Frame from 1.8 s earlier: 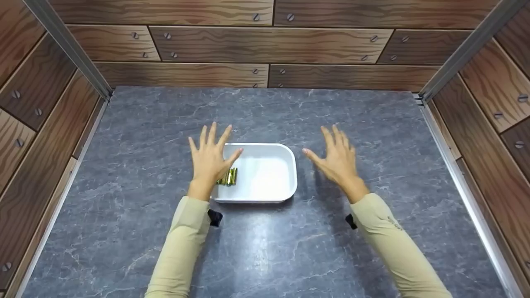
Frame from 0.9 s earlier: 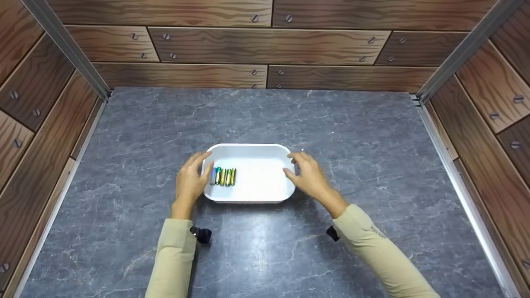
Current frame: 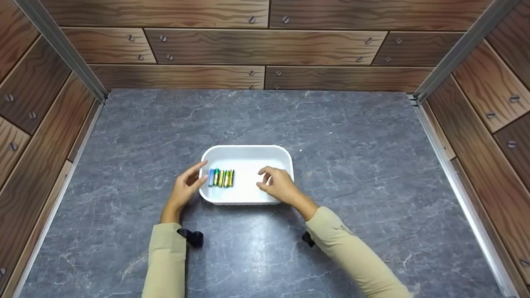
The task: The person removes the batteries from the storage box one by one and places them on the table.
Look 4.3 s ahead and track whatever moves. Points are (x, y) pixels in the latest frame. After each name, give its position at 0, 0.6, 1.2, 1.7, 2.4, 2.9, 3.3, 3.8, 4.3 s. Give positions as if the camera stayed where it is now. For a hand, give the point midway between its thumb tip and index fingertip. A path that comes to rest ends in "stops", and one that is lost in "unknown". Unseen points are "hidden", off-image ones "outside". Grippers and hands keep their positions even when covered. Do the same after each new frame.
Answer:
black and gold battery: (231, 178) (231, 178) (231, 178) (232, 178) (232, 177) (232, 175) (234, 175) (241, 172) (256, 169)
right hand: (266, 183) (254, 183) (243, 181) (240, 182) (239, 183) (239, 180) (240, 180) (248, 178) (262, 174)

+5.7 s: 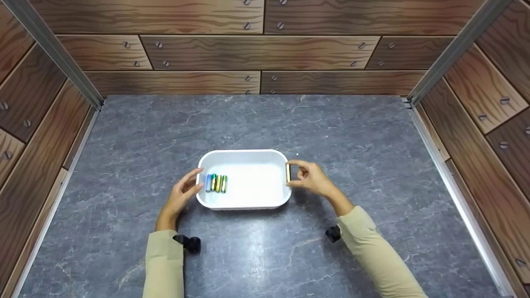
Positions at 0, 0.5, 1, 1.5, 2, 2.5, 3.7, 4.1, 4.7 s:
black and gold battery: (288, 173) (298, 173) (299, 178) stops
right hand: (293, 178) (302, 179) (303, 182) (303, 184) (302, 185) (303, 185) (294, 174) (285, 177) (271, 180)

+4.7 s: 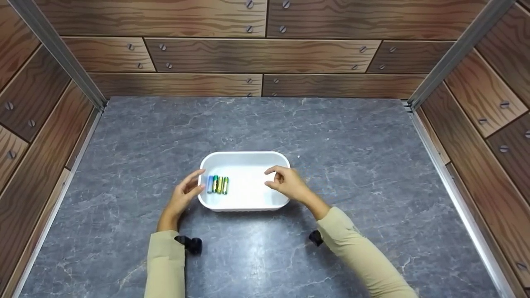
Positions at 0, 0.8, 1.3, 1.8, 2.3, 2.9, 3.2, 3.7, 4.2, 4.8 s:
green and gold battery: (225, 185) (225, 185) (225, 185) (225, 185) (225, 185) (225, 185) (226, 185) (227, 185) (231, 183) (237, 182)
right hand: (272, 182) (255, 189) (249, 191) (240, 193) (238, 189) (235, 189) (234, 189) (235, 190) (239, 187) (244, 186)

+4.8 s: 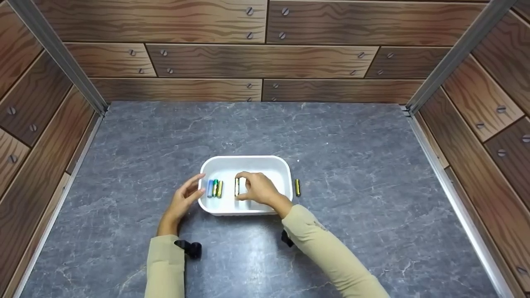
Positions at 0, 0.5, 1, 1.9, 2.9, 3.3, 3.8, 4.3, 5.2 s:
green and gold battery: (237, 186) (247, 186) (258, 184) (284, 183) (300, 185) stops
right hand: (244, 191) (254, 190) (264, 189) (289, 187) (305, 190) (308, 191) (309, 192) (308, 190) (304, 183)

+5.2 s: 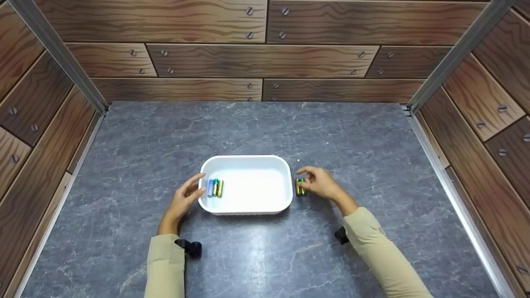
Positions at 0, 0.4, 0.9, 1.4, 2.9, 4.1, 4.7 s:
right hand: (304, 183) (296, 182) (285, 182) (270, 185) (239, 194) (229, 193) (230, 192)

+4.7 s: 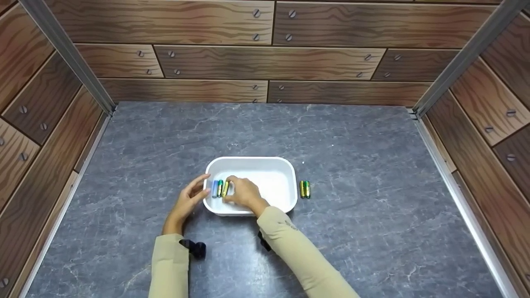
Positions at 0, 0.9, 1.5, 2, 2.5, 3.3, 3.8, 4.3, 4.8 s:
gold battery: (225, 189) (227, 188) (237, 185) (250, 184) (260, 183) (277, 183) (288, 184) (299, 184) (307, 185)
right hand: (234, 193) (235, 192) (245, 189) (257, 188) (267, 187) (283, 187) (294, 188) (304, 188) (313, 189)

